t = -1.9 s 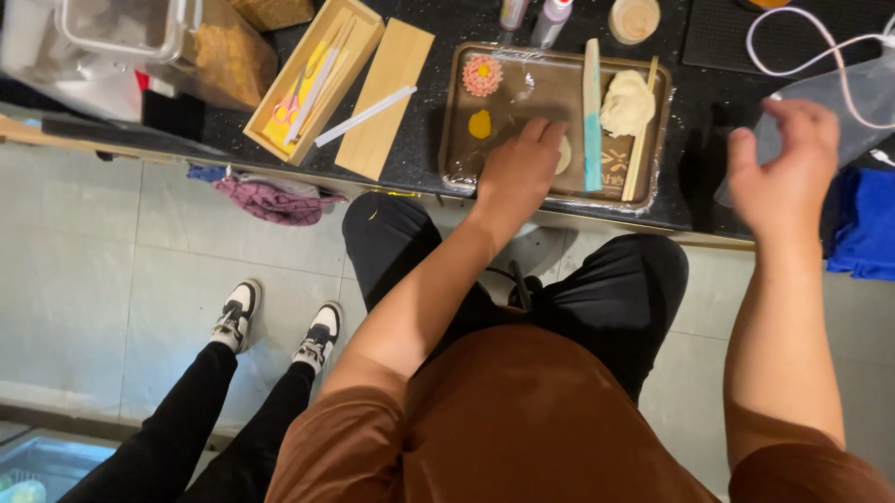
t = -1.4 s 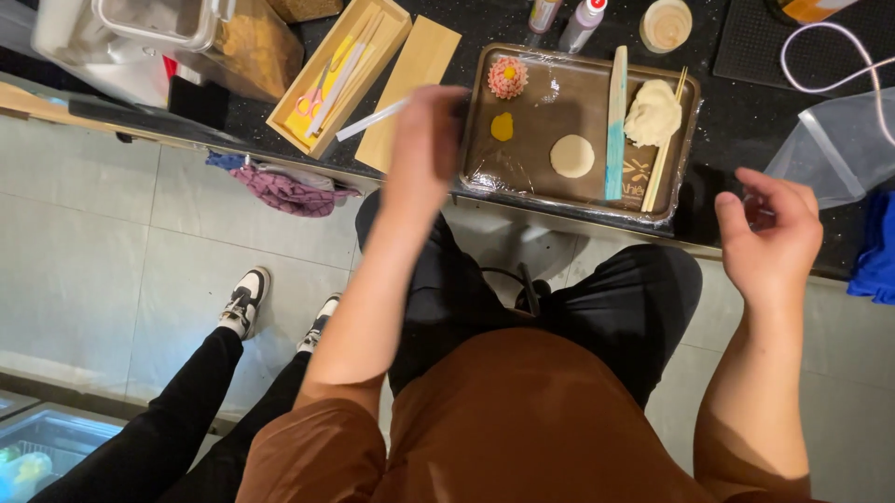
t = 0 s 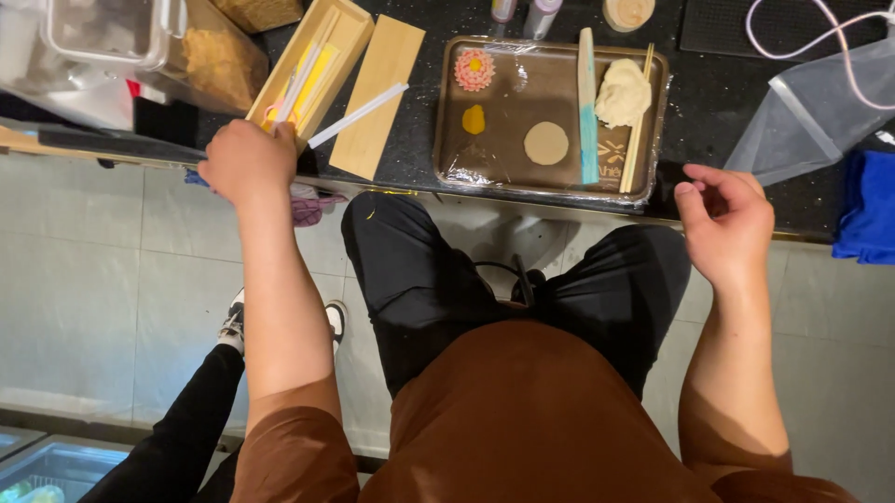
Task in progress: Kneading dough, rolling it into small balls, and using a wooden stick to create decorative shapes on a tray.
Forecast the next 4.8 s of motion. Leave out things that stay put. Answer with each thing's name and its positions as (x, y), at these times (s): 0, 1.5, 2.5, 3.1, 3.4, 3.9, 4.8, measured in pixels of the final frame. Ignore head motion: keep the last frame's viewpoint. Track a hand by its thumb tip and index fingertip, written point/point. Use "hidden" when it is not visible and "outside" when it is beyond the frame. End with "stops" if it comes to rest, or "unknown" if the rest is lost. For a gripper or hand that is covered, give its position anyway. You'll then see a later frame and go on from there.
wooden stick tool with dark tip: hidden (554, 116) (616, 100) (608, 106) (594, 112) (589, 112) (582, 121)
left hand: (283, 123)/(255, 143) (452, 185)/(430, 189) (547, 159)/(537, 131) stops
right hand: (687, 185)/(686, 170) (484, 147)/(467, 138) (569, 126)/(568, 132) (564, 130)/(561, 132) (559, 132)/(557, 132) stops

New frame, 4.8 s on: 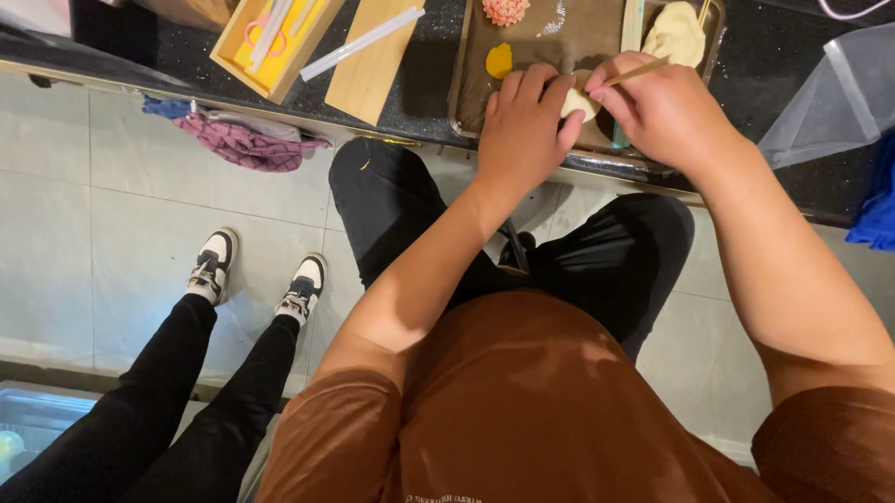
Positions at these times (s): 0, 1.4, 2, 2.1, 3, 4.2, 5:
wooden stick tool with dark tip: (629, 75) (753, 50) (656, 63) (648, 67) (644, 45) (636, 47) (646, 57)
right hand: (595, 90)/(594, 90) (675, 63)/(674, 61) (603, 86)/(600, 86) (598, 89)/(601, 85) (585, 89)/(591, 89) (641, 67)/(631, 29) (653, 56)/(648, 51)

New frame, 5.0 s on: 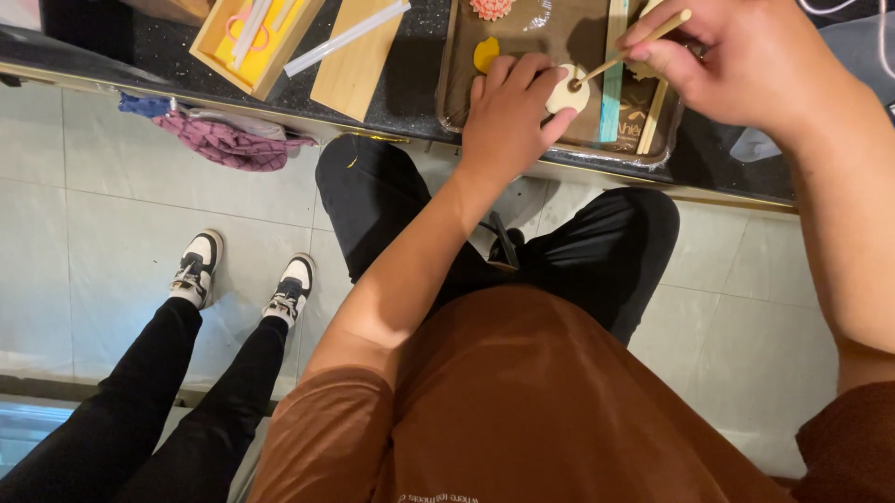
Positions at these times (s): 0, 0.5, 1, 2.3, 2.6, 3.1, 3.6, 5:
wooden stick tool with dark tip: (632, 49) (632, 48) (657, 41) (609, 73) (611, 62) (616, 52) (596, 73) (650, 129)
left hand: (570, 114)/(561, 76) (572, 115)/(563, 76) (572, 115)/(563, 76) (568, 118)/(558, 79) (570, 110)/(559, 94) (567, 98)/(561, 98) (564, 113)/(557, 60) (585, 108)/(583, 55)
right hand: (640, 48)/(634, 43) (659, 25)/(655, 37) outside/(726, 21) (601, 70)/(602, 76) (607, 55)/(607, 67) (611, 54)/(604, 62) (633, 24)/(682, 51) (708, 152)/(690, 172)

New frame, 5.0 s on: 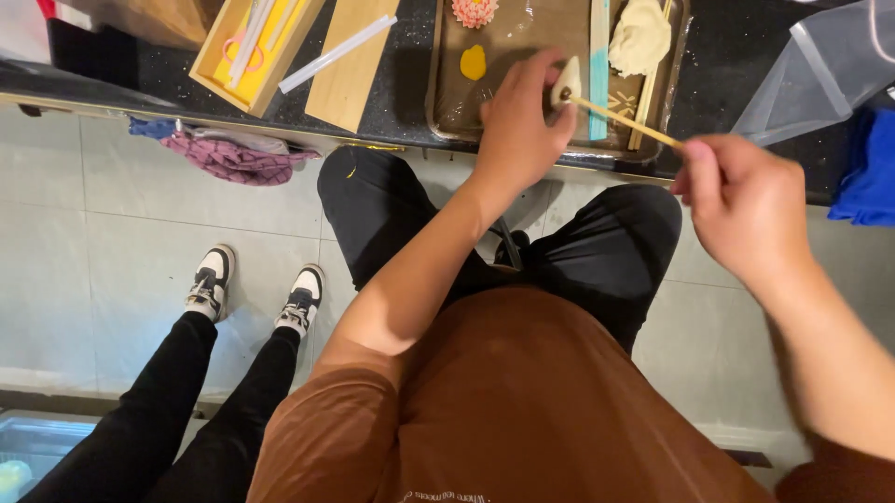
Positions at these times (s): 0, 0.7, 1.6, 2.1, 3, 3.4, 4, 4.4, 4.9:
flat round dough disc: (566, 84) (606, 115) (605, 121) (605, 122) (620, 171) (604, 163) (538, 79) (540, 81) (532, 95)
wooden stick tool with dark tip: (636, 126) (623, 194) (617, 191) (618, 191) (627, 221) (627, 217) (566, 118) (563, 120) (571, 135)
left hand: (571, 108)/(566, 57) (599, 133)/(622, 98) (594, 140)/(618, 108) (615, 168)/(607, 81) (610, 187)/(619, 158) (597, 173)/(603, 152) (543, 97)/(520, 47) (527, 89)/(513, 51) (526, 72)/(530, 68)
right hand: (694, 146)/(678, 167) (648, 227)/(614, 222) (643, 230)/(624, 240) (641, 228)/(616, 221) (650, 249)/(634, 239) (652, 244)/(632, 236) (594, 158)/(572, 161) (593, 158)/(572, 160) (594, 163)/(585, 160)

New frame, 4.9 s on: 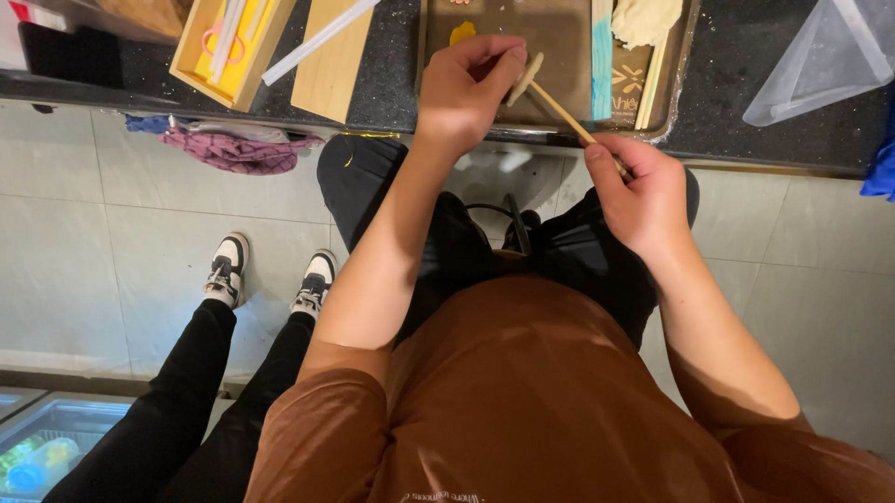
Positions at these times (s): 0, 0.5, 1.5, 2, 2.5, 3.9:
flat round dough disc: (526, 78) (529, 81) (531, 65) (534, 66) (536, 64) (557, 64)
left hand: (518, 54)/(523, 48) (507, 48)/(519, 46) (525, 72)/(522, 54) (527, 71)/(528, 44) (525, 68)/(530, 46) (534, 71)/(544, 42)
right hand: (594, 150)/(585, 146) (602, 148)/(591, 146) (598, 146)/(589, 140) (594, 152)/(578, 149) (598, 162)/(566, 159) (601, 178)/(600, 183)

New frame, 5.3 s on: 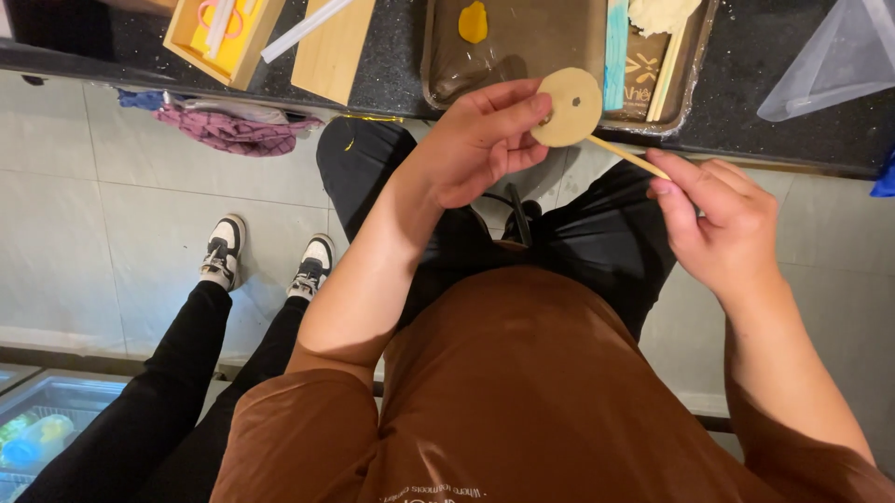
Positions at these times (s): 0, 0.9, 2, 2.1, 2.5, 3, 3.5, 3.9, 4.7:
flat round dough disc: (566, 106) (572, 92) (570, 95) (571, 96) (575, 94) (558, 83) (556, 77) (568, 56) (550, 70)
wooden stick tool with dark tip: (625, 154) (623, 148) (639, 129) (640, 128) (649, 122) (671, 96) (685, 109) (683, 115) (628, 77)
left hand: (543, 102)/(557, 90) (549, 102)/(562, 80) (551, 102)/(563, 76) (551, 103)/(563, 77) (545, 106)/(559, 73) (538, 92)/(550, 61) (540, 77)/(544, 54) (558, 61)/(559, 32) (550, 91)/(540, 38)
right hand: (662, 178)/(652, 159) (665, 172)/(637, 181) (680, 141)/(673, 128) (685, 138)/(676, 129) (693, 125)/(685, 121) (720, 112)/(719, 103) (722, 142)/(717, 127) (719, 155)/(709, 139) (690, 98)/(674, 80)

